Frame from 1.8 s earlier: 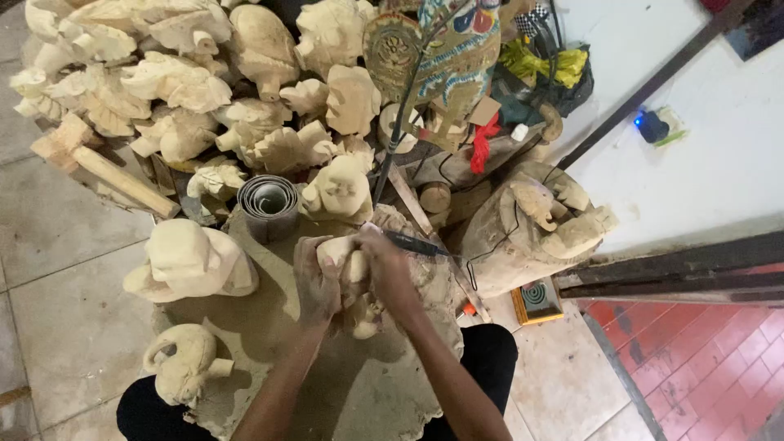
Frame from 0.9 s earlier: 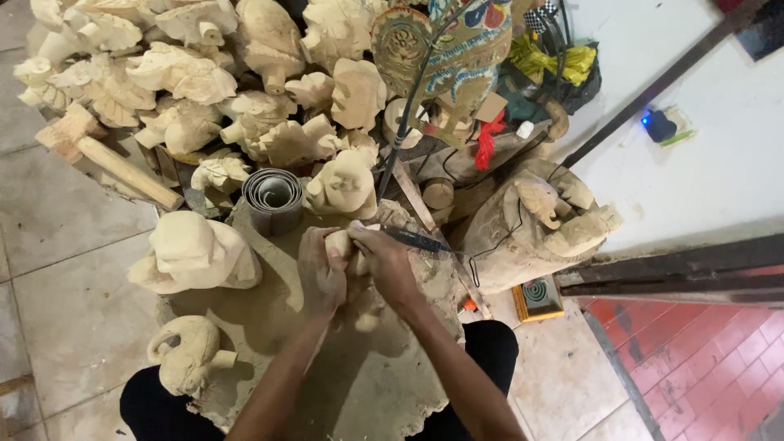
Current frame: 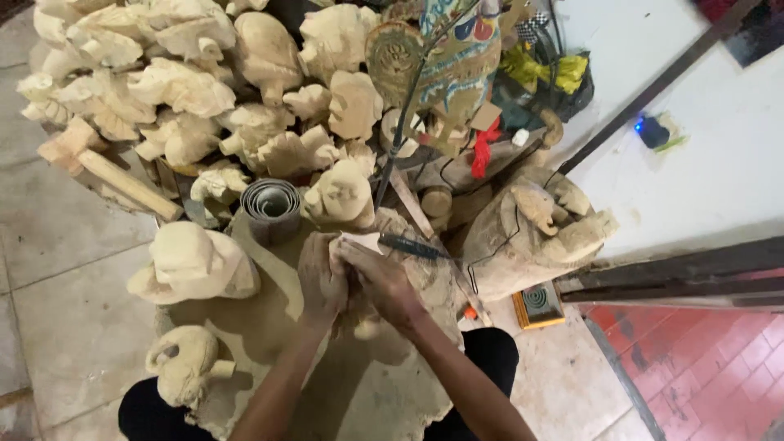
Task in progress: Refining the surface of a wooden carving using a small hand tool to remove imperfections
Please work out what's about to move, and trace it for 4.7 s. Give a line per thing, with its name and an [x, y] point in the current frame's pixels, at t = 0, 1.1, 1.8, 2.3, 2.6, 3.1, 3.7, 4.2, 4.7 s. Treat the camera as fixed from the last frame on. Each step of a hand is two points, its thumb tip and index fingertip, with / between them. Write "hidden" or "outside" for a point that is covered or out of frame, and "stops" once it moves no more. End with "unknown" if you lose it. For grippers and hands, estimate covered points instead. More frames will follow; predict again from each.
pale wooden puppet head carving: [341, 260] [337, 274] [333, 273] [342, 262] [348, 258] [348, 257] [349, 258] [354, 258] [358, 261]
black corded rotary tool: [410, 246] [401, 246] [389, 265] [393, 264] [398, 268] [387, 269] [388, 268] [394, 268] [397, 269]
small gray sandpaper piece: [361, 243] [373, 282] stops
left hand: [330, 252]/[339, 238] [336, 286]/[320, 242] [361, 284]/[340, 244] [362, 262]/[353, 235] [363, 257]/[350, 234] [368, 257]/[352, 233] [367, 259]/[352, 234] [372, 264]/[353, 231] [376, 266]/[357, 235]
right hand: [355, 265]/[347, 250] [413, 255]/[410, 236] [407, 283]/[396, 259] [394, 278]/[391, 261] [394, 275]/[394, 247] [383, 276]/[381, 247] [388, 277]/[384, 248] [393, 278]/[390, 253] [404, 276]/[394, 252]

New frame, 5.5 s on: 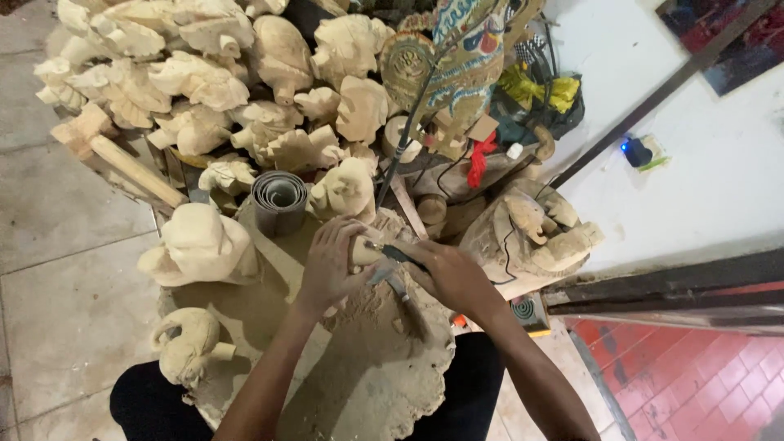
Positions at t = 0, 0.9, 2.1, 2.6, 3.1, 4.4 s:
pale wooden puppet head carving: [364, 254] [363, 253] [358, 252] [354, 246] stops
black corded rotary tool: [399, 255] [395, 238] [406, 245] [409, 247] [408, 247] [394, 244]
left hand: [380, 268]/[364, 230] [379, 268]/[351, 216] [383, 271]/[361, 223] [372, 259]/[349, 225] [359, 261]/[340, 227] [373, 271]/[354, 210]
right hand: [406, 268]/[399, 253] [398, 249]/[393, 242] [411, 258]/[398, 243] [407, 258]/[392, 233] [402, 250]/[392, 222] [388, 254]/[381, 236]

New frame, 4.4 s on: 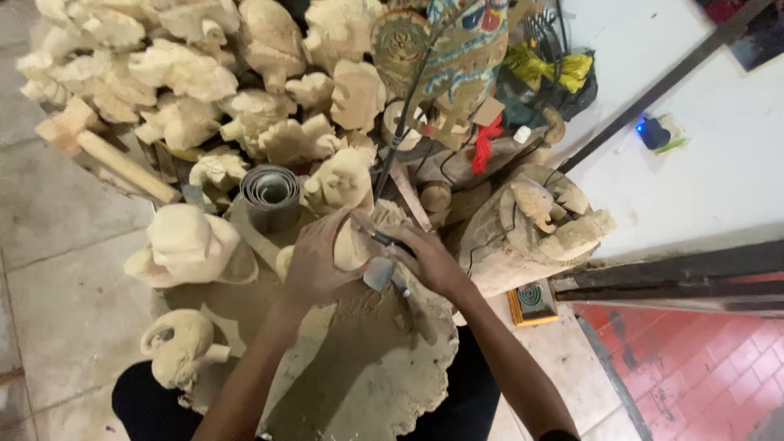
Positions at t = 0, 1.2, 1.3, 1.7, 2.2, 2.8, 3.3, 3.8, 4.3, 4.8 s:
black corded rotary tool: [392, 241] [384, 252] [383, 250] [386, 258] [382, 252] [379, 247] [384, 246] [382, 248] [385, 248] [380, 252]
right hand: [386, 251]/[378, 233] [384, 257]/[374, 244] [384, 255]/[372, 242] [386, 265]/[375, 250] [384, 261]/[370, 246] [383, 254]/[371, 241] [381, 255]/[371, 244] [384, 259]/[370, 246] [379, 263]/[368, 247] [377, 264]/[363, 249]

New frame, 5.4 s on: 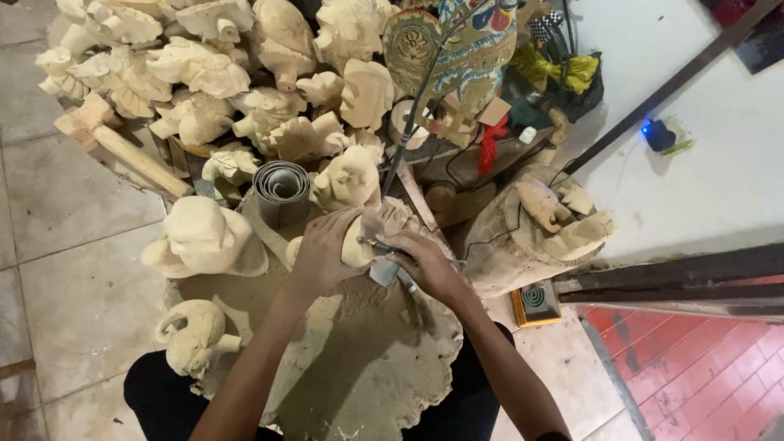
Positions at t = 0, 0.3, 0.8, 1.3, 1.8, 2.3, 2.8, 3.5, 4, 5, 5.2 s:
black corded rotary tool: [390, 249] [393, 255] [396, 261] [393, 268] [396, 263] [398, 256] [393, 249] [397, 250] [395, 255] [393, 243] [394, 240]
right hand: [385, 256]/[380, 241] [386, 259]/[379, 243] [387, 266]/[383, 251] [387, 272]/[384, 258] [387, 265]/[385, 250] [388, 256]/[384, 241] [386, 255]/[383, 245] [389, 258]/[387, 251] [390, 266]/[387, 257] [390, 255]/[382, 246] [394, 252]/[387, 243]

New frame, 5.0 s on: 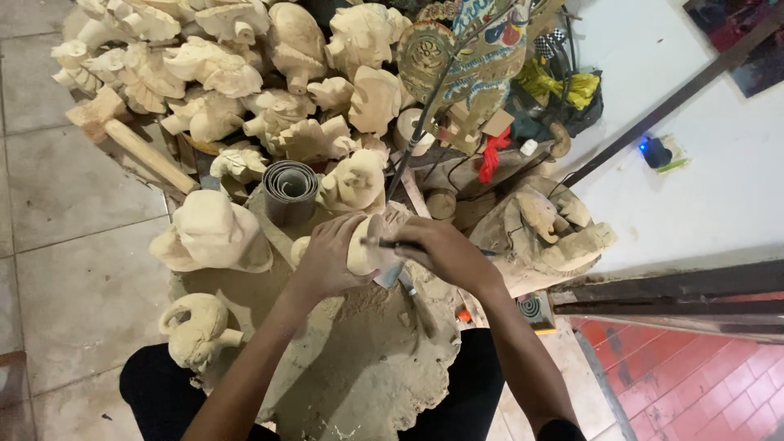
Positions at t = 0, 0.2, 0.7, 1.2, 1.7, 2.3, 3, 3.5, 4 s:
black corded rotary tool: [399, 245] [401, 242] [402, 263] [400, 273] [397, 279] [398, 278] [401, 268] [410, 267] [413, 259]
left hand: [380, 281]/[368, 215] [381, 283]/[368, 215] [377, 274]/[366, 213] [371, 279]/[366, 214] [373, 281]/[366, 212] [377, 274]/[366, 211] [384, 271]/[361, 213] [381, 257]/[366, 220] [368, 252]/[340, 214]
right hand: [395, 256]/[388, 248] [400, 253]/[393, 245] [392, 265]/[390, 254] [390, 272]/[391, 262] [388, 280]/[386, 268] [388, 280]/[390, 268] [398, 270]/[394, 257] [406, 264]/[403, 255] [405, 259]/[405, 245]

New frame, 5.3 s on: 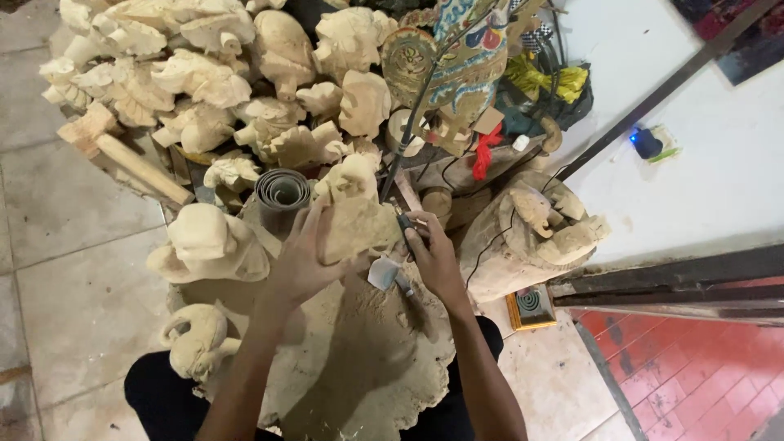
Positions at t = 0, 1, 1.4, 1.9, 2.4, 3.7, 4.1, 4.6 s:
black corded rotary tool: [410, 228] [385, 236] [385, 239] [381, 240] [389, 231] [383, 231] [402, 228] [380, 238]
left hand: [358, 266]/[327, 196] [377, 261]/[349, 205] stops
right hand: [413, 227]/[409, 215] [384, 242]/[386, 238] [380, 244]/[380, 236] [375, 246]/[375, 239] [384, 236]/[386, 230] [382, 233]/[380, 226] [400, 229]/[398, 223] [379, 248]/[379, 238]

